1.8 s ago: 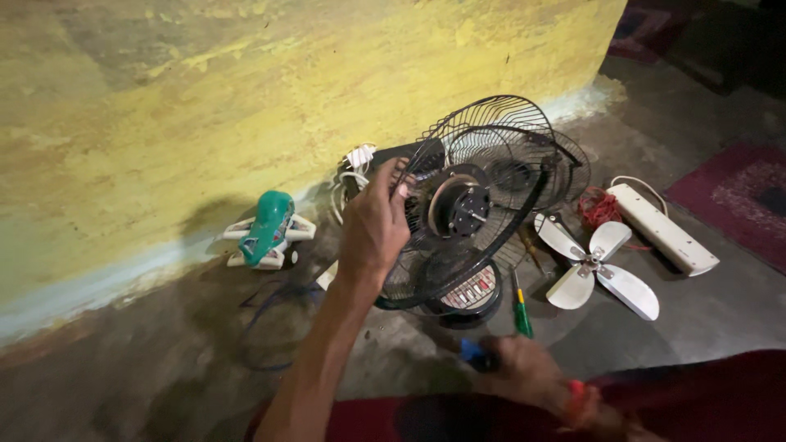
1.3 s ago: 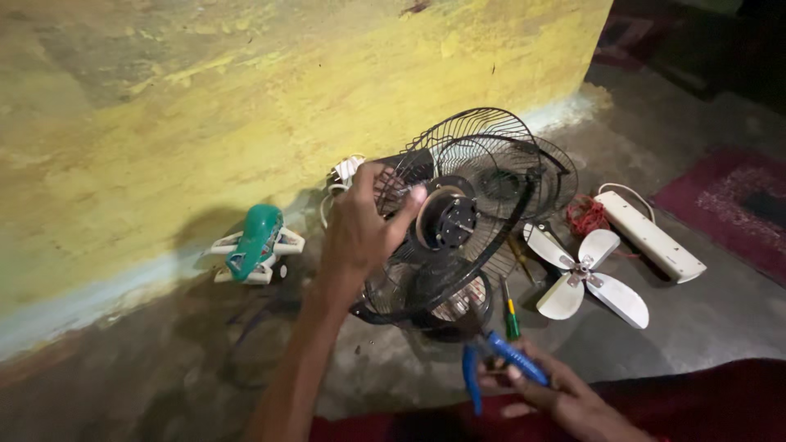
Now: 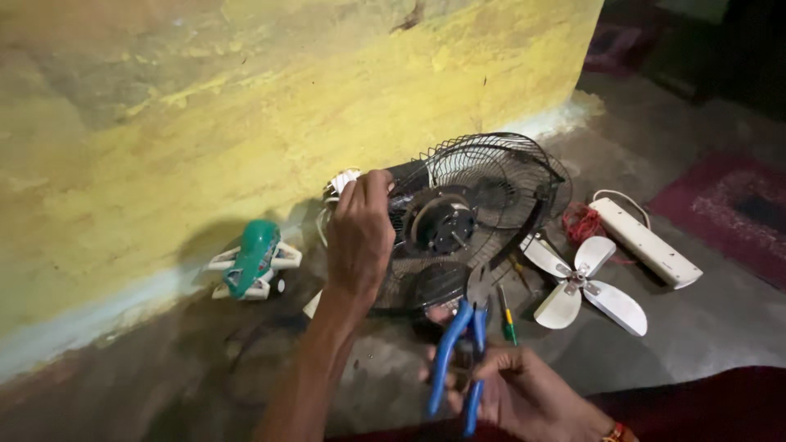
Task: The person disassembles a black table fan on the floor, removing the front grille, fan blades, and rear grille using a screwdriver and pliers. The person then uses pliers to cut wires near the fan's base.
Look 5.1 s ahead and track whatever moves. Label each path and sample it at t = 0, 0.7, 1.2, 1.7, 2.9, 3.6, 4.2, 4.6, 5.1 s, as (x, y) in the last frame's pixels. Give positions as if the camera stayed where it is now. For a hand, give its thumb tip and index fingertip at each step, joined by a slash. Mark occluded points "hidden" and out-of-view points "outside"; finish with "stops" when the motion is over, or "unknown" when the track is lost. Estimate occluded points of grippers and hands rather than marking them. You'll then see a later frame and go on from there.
blue-handled pliers: (467, 325) (482, 269) (480, 252) stops
left hand: (378, 192)/(382, 185) (377, 209)/(399, 171) (380, 212)/(402, 174) (393, 219)/(415, 186) (405, 197)/(407, 184) (406, 197)/(410, 183) (402, 194)/(408, 182) stops
right hand: (475, 372)/(431, 318) (501, 306)/(468, 291) (499, 279)/(452, 270) (491, 284)/(484, 302) (497, 263)/(466, 265) (494, 266)/(471, 282) (498, 264)/(450, 260) (480, 275)/(455, 272) (494, 264)/(458, 263)

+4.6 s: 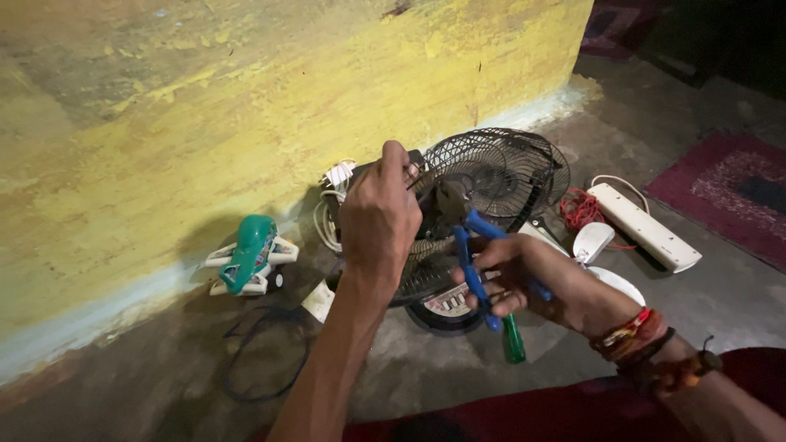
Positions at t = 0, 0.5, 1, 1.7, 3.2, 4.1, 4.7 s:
blue-handled pliers: (473, 231) (474, 230) (473, 229) (472, 227) (489, 241) (486, 235) (478, 238)
left hand: (392, 177)/(397, 164) (391, 177)/(394, 164) (386, 172)/(393, 160) (390, 174)/(394, 163) (440, 135)/(444, 139) (437, 139)/(443, 147) (433, 141)/(445, 145)
right hand: (474, 258)/(449, 256) (487, 246)/(451, 247) (495, 248)/(447, 245) (493, 240)/(444, 241) (501, 268)/(469, 264) (504, 253)/(452, 253) (487, 255)/(455, 256)

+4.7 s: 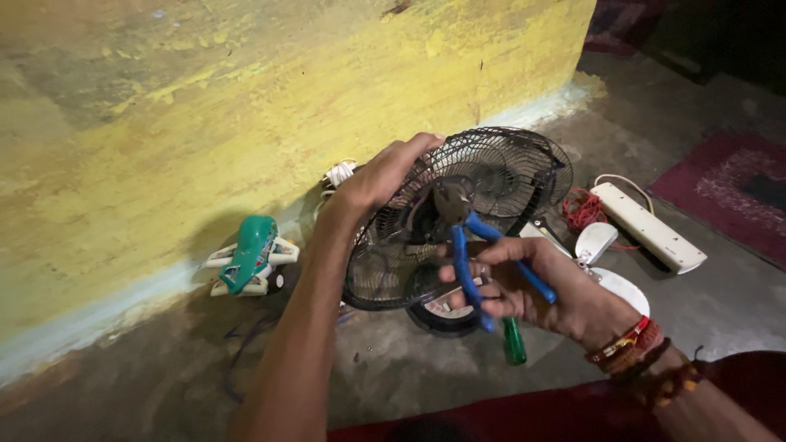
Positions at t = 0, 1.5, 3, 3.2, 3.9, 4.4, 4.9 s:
blue-handled pliers: (472, 236) (450, 350) (441, 360) stops
right hand: (482, 253)/(451, 254) (467, 357)/(458, 321) (434, 191)/(450, 189) (435, 191)/(450, 190) (436, 190)/(449, 191) (439, 192)/(451, 194) (453, 189)/(450, 184)

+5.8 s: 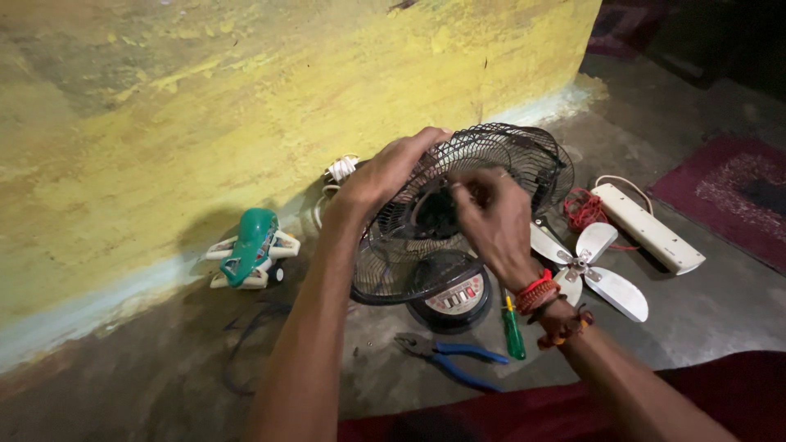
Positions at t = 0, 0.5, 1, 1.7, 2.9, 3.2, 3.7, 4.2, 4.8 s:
black table fan with wire grille: (442, 222) (442, 221) (442, 222) (440, 222) (438, 222) (439, 220) (441, 215) (450, 226) (453, 236)
left hand: (435, 131)/(447, 134) (436, 131)/(448, 136) (433, 132)/(448, 138) (436, 134)/(447, 137) (439, 132)/(436, 131) (435, 127)/(433, 125) (402, 126)/(425, 158) (390, 177)/(414, 193) (381, 229)/(405, 230)
right hand: (461, 183)/(458, 176) (445, 182)/(458, 186) (446, 183)/(457, 187) (445, 188)/(457, 180) (445, 191)/(450, 179) (444, 193)/(452, 186) (440, 207)/(443, 183) (434, 205)/(438, 188) (431, 202)/(440, 193)

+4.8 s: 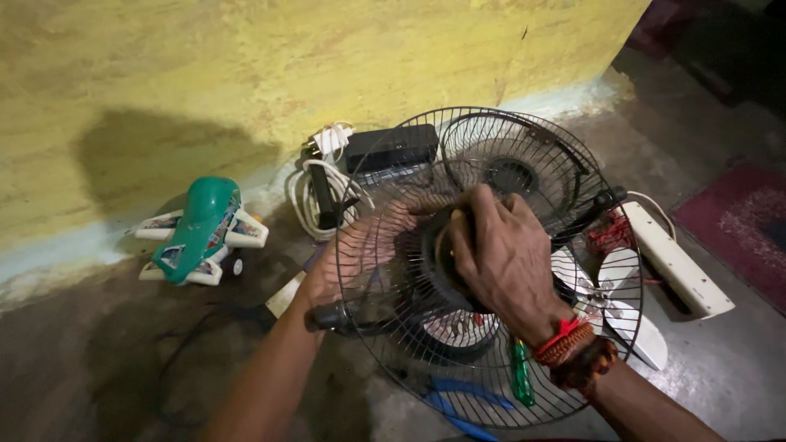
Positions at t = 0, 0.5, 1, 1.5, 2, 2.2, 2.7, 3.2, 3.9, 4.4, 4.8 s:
black table fan with wire grille: (473, 264) (469, 263) (469, 263) (469, 263) (469, 263) (469, 263) (469, 263) (462, 267) (451, 224) (446, 227) (448, 219)
blue-handled pliers: (445, 395) (445, 395) (445, 395) (445, 395) (445, 395) (434, 401) (427, 394) (452, 404) (467, 388) (478, 350) (515, 395)
left hand: (376, 237)/(403, 239) (339, 297)/(344, 287) (305, 378)/(306, 374) (312, 370)/(311, 358) (301, 377)/(303, 362) (310, 380)/(307, 369) (344, 391)/(338, 383) (474, 403)/(431, 342) (431, 338)/(431, 319) (428, 331)/(426, 308) (418, 314)/(419, 297)
right hand: (455, 221)/(469, 210) (426, 272)/(427, 266) (353, 380)/(355, 368) (338, 382)/(336, 356) (382, 435)/(373, 385) outside/(442, 391) (440, 439)/(455, 394) (450, 441)/(470, 391) (490, 430)/(501, 368) (492, 371)/(481, 357) (536, 418)/(524, 419)

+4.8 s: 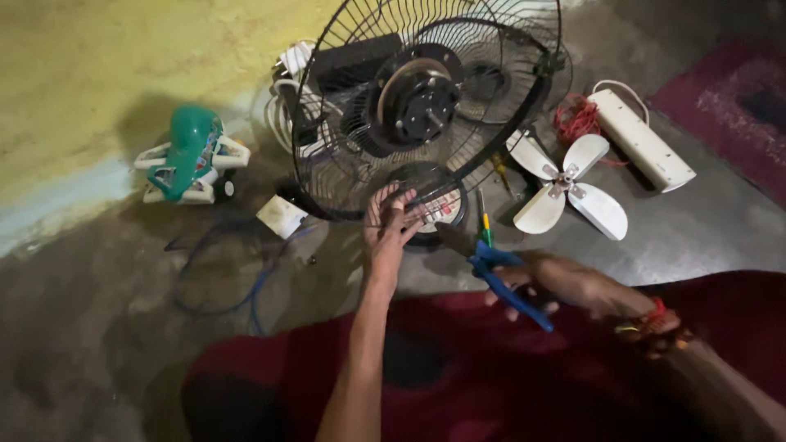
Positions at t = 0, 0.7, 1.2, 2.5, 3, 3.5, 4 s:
blue-handled pliers: (489, 262) (465, 202) (462, 192) (461, 191) (460, 189) (457, 198) (461, 193)
right hand: (502, 270)/(495, 276) (477, 202)/(447, 201) (472, 187)/(451, 208) (481, 187)/(444, 203) (483, 183)/(444, 198) (462, 204)/(447, 219) (479, 192)/(442, 204)

